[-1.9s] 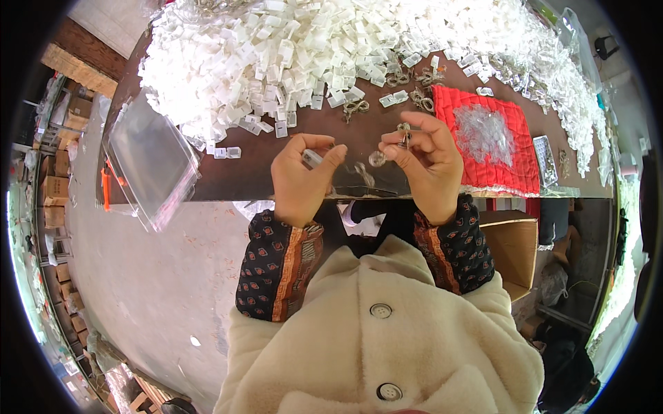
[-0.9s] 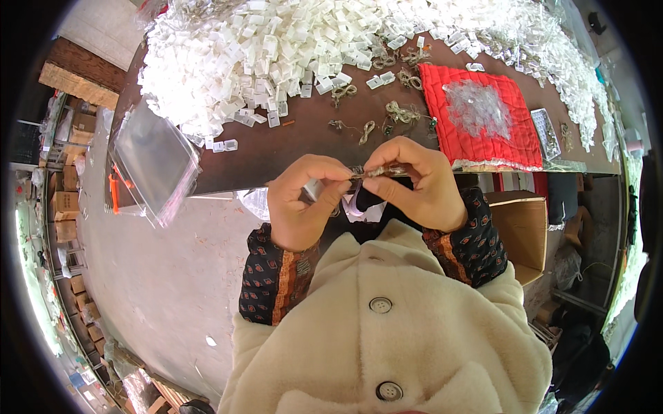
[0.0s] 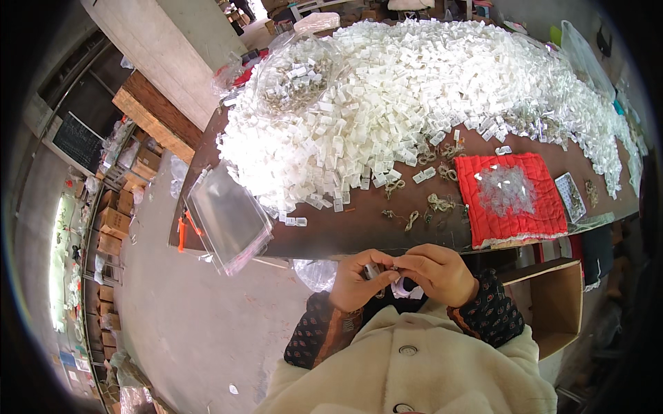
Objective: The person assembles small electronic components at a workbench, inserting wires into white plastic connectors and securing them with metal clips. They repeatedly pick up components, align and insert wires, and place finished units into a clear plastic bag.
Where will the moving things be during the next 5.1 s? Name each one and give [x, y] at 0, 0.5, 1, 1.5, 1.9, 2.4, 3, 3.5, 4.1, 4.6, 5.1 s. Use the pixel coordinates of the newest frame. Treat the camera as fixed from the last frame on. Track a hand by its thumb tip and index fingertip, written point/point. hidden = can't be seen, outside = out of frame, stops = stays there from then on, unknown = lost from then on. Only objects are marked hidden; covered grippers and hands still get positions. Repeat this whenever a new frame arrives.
coiled wire with small circuit board: [398, 270] [398, 269] [391, 265] [392, 261] [393, 259] [388, 255] [400, 248] [411, 249] hidden hidden [428, 281]
white hinged plastic case: [295, 221] [295, 221] [295, 221] [295, 221] [295, 221] [295, 221] [295, 221] hidden hidden [317, 220] [403, 264]
closed white plastic case with wire: [371, 271] [369, 273] [365, 270] [365, 264] [369, 262] [366, 256] hidden hidden hidden hidden hidden
left hand: [394, 275]/[393, 266] [391, 270]/[392, 266] [382, 259]/[382, 253] [381, 249]/[385, 246] [382, 247]/[384, 245] [380, 245]/[386, 241] [335, 225]/[337, 222] [298, 220]/[299, 216] [294, 222]/[293, 220] [309, 216]/[310, 203] [402, 272]/[402, 259]
right hand: [405, 274]/[397, 260] [406, 271]/[402, 259] [402, 266]/[397, 251] [400, 260]/[392, 246] [405, 264]/[396, 246] [402, 257]/[393, 247] [408, 253]/[407, 248] [417, 253]/[418, 249] [609, 69]/[606, 66] [586, 119]/[569, 118] [429, 276]/[428, 269]

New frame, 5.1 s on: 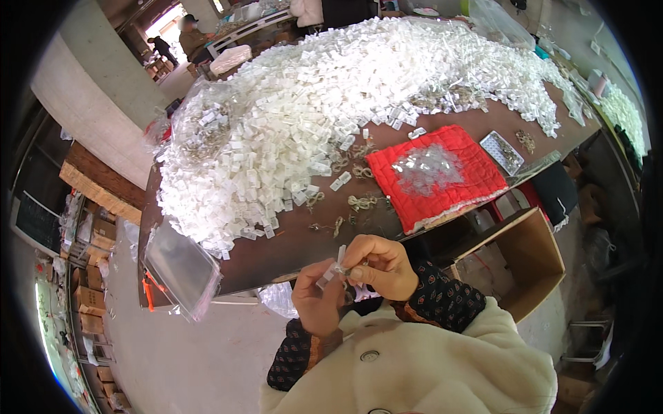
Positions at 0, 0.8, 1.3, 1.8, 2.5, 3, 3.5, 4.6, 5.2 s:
white hinged plastic case: [334, 268] [316, 272] [316, 285] [313, 283] [308, 267] [311, 274] [308, 275] [319, 257] [346, 252]
closed white plastic case with wire: hidden [318, 288] [310, 297] [307, 296] [305, 292] [307, 295] [305, 297] [315, 281] hidden
left hand: [336, 276]/[331, 264] [322, 280]/[321, 267] [332, 294]/[313, 283] [330, 294]/[308, 284] [320, 281]/[307, 279] [323, 285]/[308, 284] [320, 287]/[306, 286] [320, 275]/[315, 268] [343, 261]/[343, 256]
right hand: [352, 273]/[349, 267] [344, 273]/[339, 265] [340, 285]/[336, 276] [340, 285]/[329, 278] [334, 284]/[326, 273] [336, 284]/[327, 268] [334, 285]/[329, 269] [339, 275]/[331, 261] [485, 170]/[484, 167]

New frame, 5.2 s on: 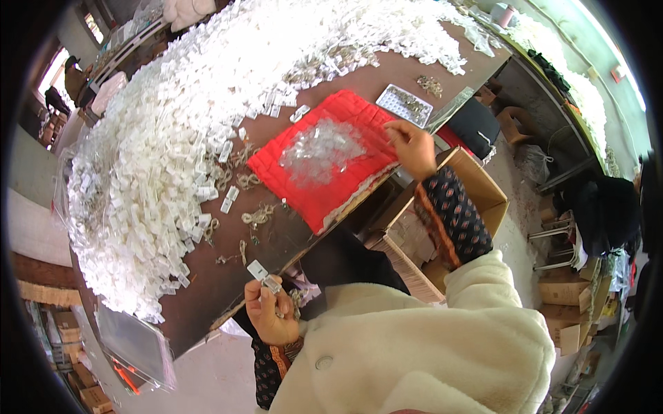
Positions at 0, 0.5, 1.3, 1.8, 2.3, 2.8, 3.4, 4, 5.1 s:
coiled wire with small circuit board: [294, 300] [303, 294] [290, 293] [302, 294] [297, 304] [295, 301] [298, 289] [296, 298] [293, 316]
white hinged plastic case: [263, 276] [270, 268] [270, 266] [273, 272] [268, 276] [261, 273] [268, 263] [267, 275] [265, 294]
left hand: [263, 290]/[261, 283] [268, 281]/[266, 275] [268, 278]/[269, 271] [277, 291]/[268, 281] [269, 294]/[267, 282] [256, 286]/[262, 274] [260, 277]/[264, 271] [267, 293]/[262, 284] [257, 306]/[258, 293]
right hand: [389, 131]/[387, 128] [394, 91]/[392, 87] [392, 91]/[391, 87] [292, 274]/[283, 271] [280, 289]/[259, 286] [346, 147]/[343, 142] [392, 88]/[393, 86] [278, 279]/[272, 273] [266, 292]/[257, 287]

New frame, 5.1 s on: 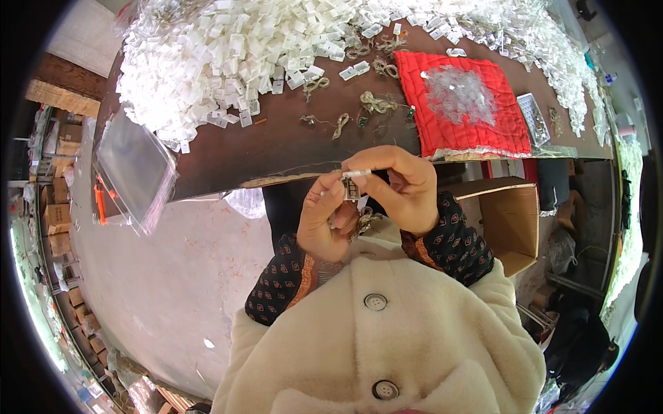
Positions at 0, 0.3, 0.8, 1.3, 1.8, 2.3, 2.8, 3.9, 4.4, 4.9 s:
coiled wire with small circuit board: [364, 220] [358, 225] [360, 226] [358, 228] [373, 217] [373, 215] [379, 215] [311, 192] hidden hidden
white hinged plastic case: [353, 180] [346, 185] [345, 185] [337, 184] [363, 184] [363, 182] [369, 186] [290, 212] hidden hidden
coiled wire with small circuit board: [340, 126] [340, 126] [340, 126] [340, 126] [340, 126] [340, 126] [340, 126] [316, 120] [330, 197] [321, 195]
left hand: [332, 188]/[339, 175] [325, 182]/[342, 173] [325, 186]/[340, 176] [315, 182]/[333, 185] [349, 181]/[358, 181] [350, 181]/[357, 175] [355, 188]/[360, 175] [283, 179]/[289, 184] [318, 209]/[313, 191] [309, 196]/[309, 185]
right hand: [359, 178]/[355, 167] [357, 195]/[350, 184] [361, 195]/[350, 180] [353, 196]/[343, 182] [431, 141]/[431, 129] [445, 116]/[444, 111] [382, 175]/[377, 171] [324, 127]/[318, 113] [342, 185]/[336, 175] [338, 204]/[325, 179]

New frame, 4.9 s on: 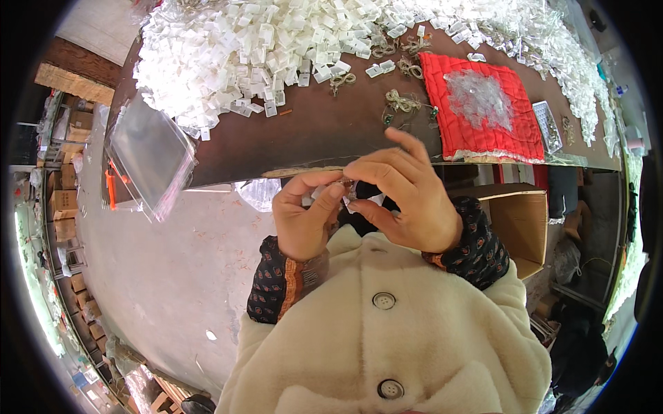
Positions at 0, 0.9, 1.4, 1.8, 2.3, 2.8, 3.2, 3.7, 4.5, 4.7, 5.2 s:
coiled wire with small circuit board: [348, 187] [355, 195] [348, 171] [358, 161] [376, 151] [371, 156] [374, 157] hidden hidden hidden [355, 194]
white hinged plastic case: hidden hidden hidden hidden hidden [346, 154] [357, 170] [308, 159] [221, 203] [244, 184] [329, 175]
left hand: [336, 187]/[336, 177] [348, 190]/[350, 181] [333, 165]/[341, 162] [327, 143]/[325, 138] [284, 85]/[276, 81] [327, 150]/[324, 154] [365, 188]/[351, 166] [320, 184]/[308, 169] [248, 226]/[230, 218] [270, 211]/[251, 201] [341, 197]/[324, 189]
right hand: [365, 196]/[356, 170] [368, 195]/[359, 173] [360, 182]/[353, 154] [377, 167]/[372, 150] [389, 155]/[391, 144] [378, 154]/[381, 144] [380, 164]/[381, 152] [340, 166]/[334, 161] [251, 185]/[246, 186] [275, 180]/[270, 180] [369, 207]/[366, 186]

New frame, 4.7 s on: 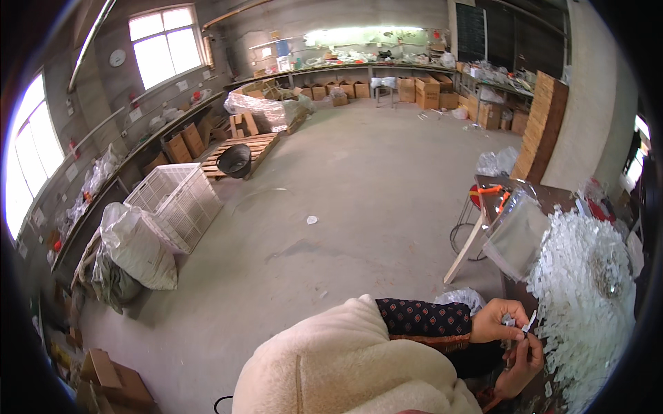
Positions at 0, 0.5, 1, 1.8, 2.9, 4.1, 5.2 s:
coiled wire with small circuit board: hidden [514, 380] [506, 389] [478, 407] outside outside outside
white hinged plastic case: [529, 322] [527, 364] [523, 370] [505, 392] [501, 407] [511, 409] [508, 406]
left hand: [519, 336]/[523, 326] [514, 372]/[519, 363] [513, 375]/[517, 367] [503, 387]/[504, 388] [498, 402]/[499, 401] [505, 403]/[507, 404] [507, 400]/[507, 402]
right hand: [525, 337]/[522, 334] [509, 386]/[522, 381] [513, 387]/[521, 388] outside unknown

